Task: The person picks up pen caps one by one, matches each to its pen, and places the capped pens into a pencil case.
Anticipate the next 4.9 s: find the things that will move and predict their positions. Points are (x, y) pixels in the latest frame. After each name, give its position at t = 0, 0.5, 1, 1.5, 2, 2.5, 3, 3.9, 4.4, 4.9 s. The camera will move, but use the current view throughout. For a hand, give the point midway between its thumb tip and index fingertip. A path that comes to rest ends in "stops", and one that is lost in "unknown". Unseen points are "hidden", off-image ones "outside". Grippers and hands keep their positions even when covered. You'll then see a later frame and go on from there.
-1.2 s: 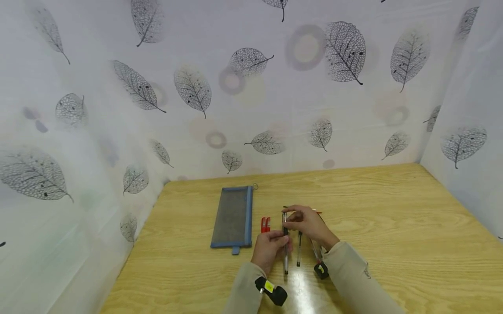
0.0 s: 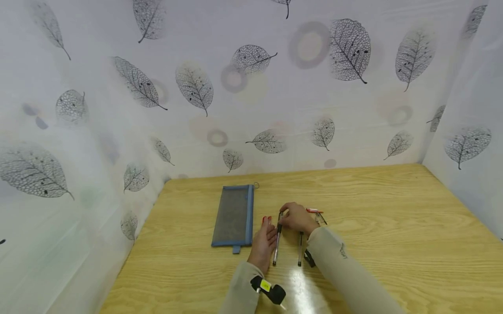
black gel pen: (277, 240) (275, 241) (276, 228) stops
left hand: (269, 222) (270, 217) (284, 223) (297, 232) (300, 233) stops
right hand: (279, 218) (277, 220) (287, 212) (308, 200) (320, 197) (322, 197) (321, 200) (320, 214) (321, 220) (321, 220)

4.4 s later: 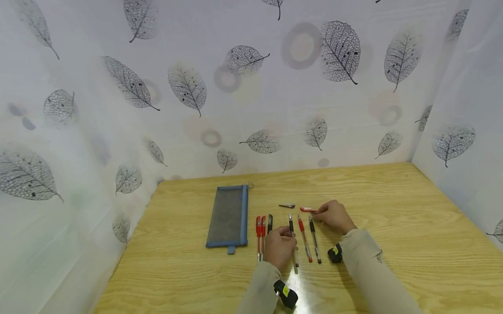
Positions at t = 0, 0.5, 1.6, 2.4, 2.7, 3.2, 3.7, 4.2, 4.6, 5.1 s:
clear pen cap with black clip: (317, 217) (316, 218) (311, 205) (296, 207) (295, 206) (290, 217) (290, 221) (292, 221) (291, 216) (287, 219)
right hand: (314, 219) (314, 218) (309, 203) (295, 202) (293, 202) (288, 207) (286, 214) stops

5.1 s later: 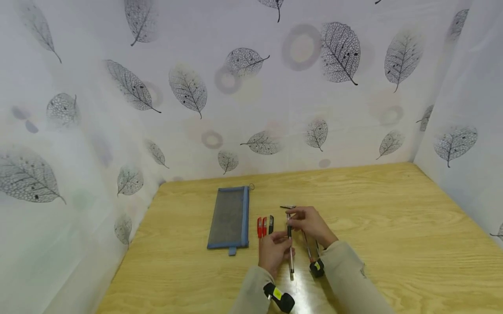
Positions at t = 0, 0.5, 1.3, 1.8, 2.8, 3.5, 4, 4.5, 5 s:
black gel pen: (291, 248) (288, 247) (283, 244) (274, 222) (278, 234) stops
clear pen cap with black clip: (288, 220) (285, 221) (283, 223) (276, 219) stops
left hand: (292, 237) (287, 236) (275, 227) (274, 225) (298, 233) stops
right hand: (287, 217) (283, 217) (281, 222) (282, 221) (302, 202) (316, 198) (319, 198) (318, 201) (313, 204)

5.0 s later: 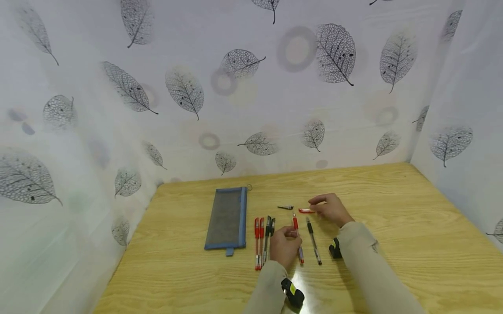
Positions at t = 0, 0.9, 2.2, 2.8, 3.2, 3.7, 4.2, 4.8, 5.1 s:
red gel pen: (298, 239) (297, 240) (295, 241) (293, 244) (293, 246) (291, 247) (293, 252) stops
clear pen cap with red clip: (307, 211) (306, 211) (315, 204) (306, 206) (296, 209) (293, 216) (294, 222) stops
left hand: (299, 234) (299, 236) (298, 236) (296, 238) (297, 240) (296, 238) (298, 242) stops
right hand: (310, 205) (308, 213) (313, 202) (306, 202) (298, 206) (292, 210) (292, 214) (291, 218) (292, 218)

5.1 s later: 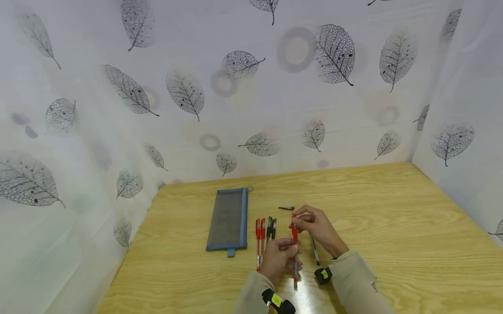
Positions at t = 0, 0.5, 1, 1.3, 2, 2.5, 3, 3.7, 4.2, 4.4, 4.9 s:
red gel pen: (296, 253) (292, 250) (286, 244) (281, 241) (270, 242) (271, 226) (269, 238) stops
clear pen cap with red clip: (294, 223) (294, 221) (288, 217) (286, 217) (281, 220) stops
left hand: (300, 245) (297, 244) (288, 236) (279, 233) (272, 230) (274, 229) (288, 231) (309, 231) (311, 238) stops
right hand: (292, 219) (292, 216) (287, 213) (285, 213) (281, 219) (280, 220) (288, 210) (321, 195) (327, 196) stops

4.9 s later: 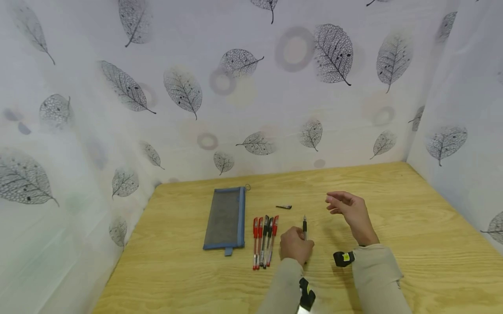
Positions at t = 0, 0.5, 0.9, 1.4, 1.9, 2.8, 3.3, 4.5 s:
black gel pen: (305, 239) (306, 238) (305, 239) (299, 240) (283, 243) (276, 248) (276, 248) (272, 246)
left hand: (308, 238) (306, 235) (306, 235) (300, 235) (286, 238) (278, 242) stops
right hand: (327, 196) (328, 197) (326, 197) (313, 198) (296, 202) (288, 211) (290, 213) (294, 204)

